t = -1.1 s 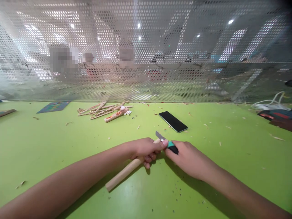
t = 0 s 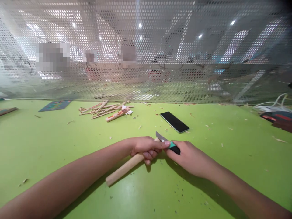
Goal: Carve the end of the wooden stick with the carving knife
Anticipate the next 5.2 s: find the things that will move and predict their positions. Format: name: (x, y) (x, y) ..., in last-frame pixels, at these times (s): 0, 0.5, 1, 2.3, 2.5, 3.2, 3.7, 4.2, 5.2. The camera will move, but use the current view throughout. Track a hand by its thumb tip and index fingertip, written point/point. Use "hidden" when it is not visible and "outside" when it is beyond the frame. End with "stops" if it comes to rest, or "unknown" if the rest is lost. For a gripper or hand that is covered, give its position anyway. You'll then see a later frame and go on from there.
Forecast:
left hand: (172, 141)/(155, 150) (173, 144)/(155, 152) (173, 146)/(159, 153) (173, 146)/(159, 153) (173, 150)/(158, 153) (174, 145)/(157, 152) stops
right hand: (166, 148)/(170, 156) (167, 149)/(170, 156) (167, 151)/(169, 158) stops

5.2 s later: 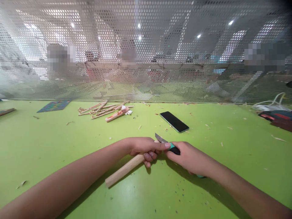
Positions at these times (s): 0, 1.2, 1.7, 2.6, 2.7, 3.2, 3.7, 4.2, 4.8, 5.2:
left hand: (173, 146)/(156, 151) (173, 150)/(159, 154) (176, 149)/(159, 152) (176, 146)/(160, 151) (177, 148)/(160, 152) (177, 149)/(160, 153) stops
right hand: (166, 152)/(166, 155) (165, 154)/(169, 161) (165, 151)/(167, 157) (165, 149)/(166, 156) (165, 151)/(166, 156) (166, 152)/(168, 158) (166, 152)/(167, 156) stops

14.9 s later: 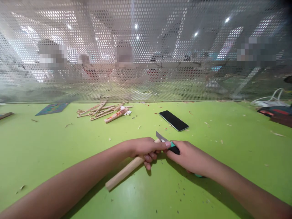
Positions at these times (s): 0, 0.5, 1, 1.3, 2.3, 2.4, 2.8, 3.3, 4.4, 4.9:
left hand: (176, 147)/(157, 151) (178, 146)/(158, 151) (174, 143)/(157, 151) (176, 154)/(160, 154) (176, 151)/(159, 153) (176, 153)/(160, 155) (176, 155)/(161, 155) (176, 151)/(159, 154) stops

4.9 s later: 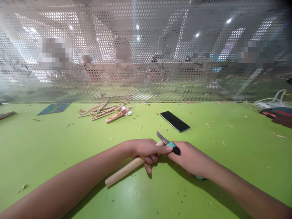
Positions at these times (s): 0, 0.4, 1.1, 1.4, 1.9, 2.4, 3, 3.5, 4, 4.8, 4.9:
left hand: (177, 153)/(159, 155) (177, 153)/(160, 155) (178, 153)/(160, 155) (178, 149)/(159, 154) (177, 153)/(161, 154) (176, 159)/(162, 157) (179, 154)/(160, 156) (176, 160)/(163, 158) (179, 155)/(160, 154) (177, 152)/(161, 155) (178, 152)/(159, 154)
right hand: (165, 150)/(168, 156) (165, 150)/(168, 157) (165, 150)/(168, 156) (166, 146)/(170, 154) (166, 150)/(171, 157) (167, 155)/(173, 160) (166, 152)/(171, 158) (168, 157)/(174, 163) (167, 151)/(171, 158) (167, 153)/(170, 160) (167, 150)/(170, 158)

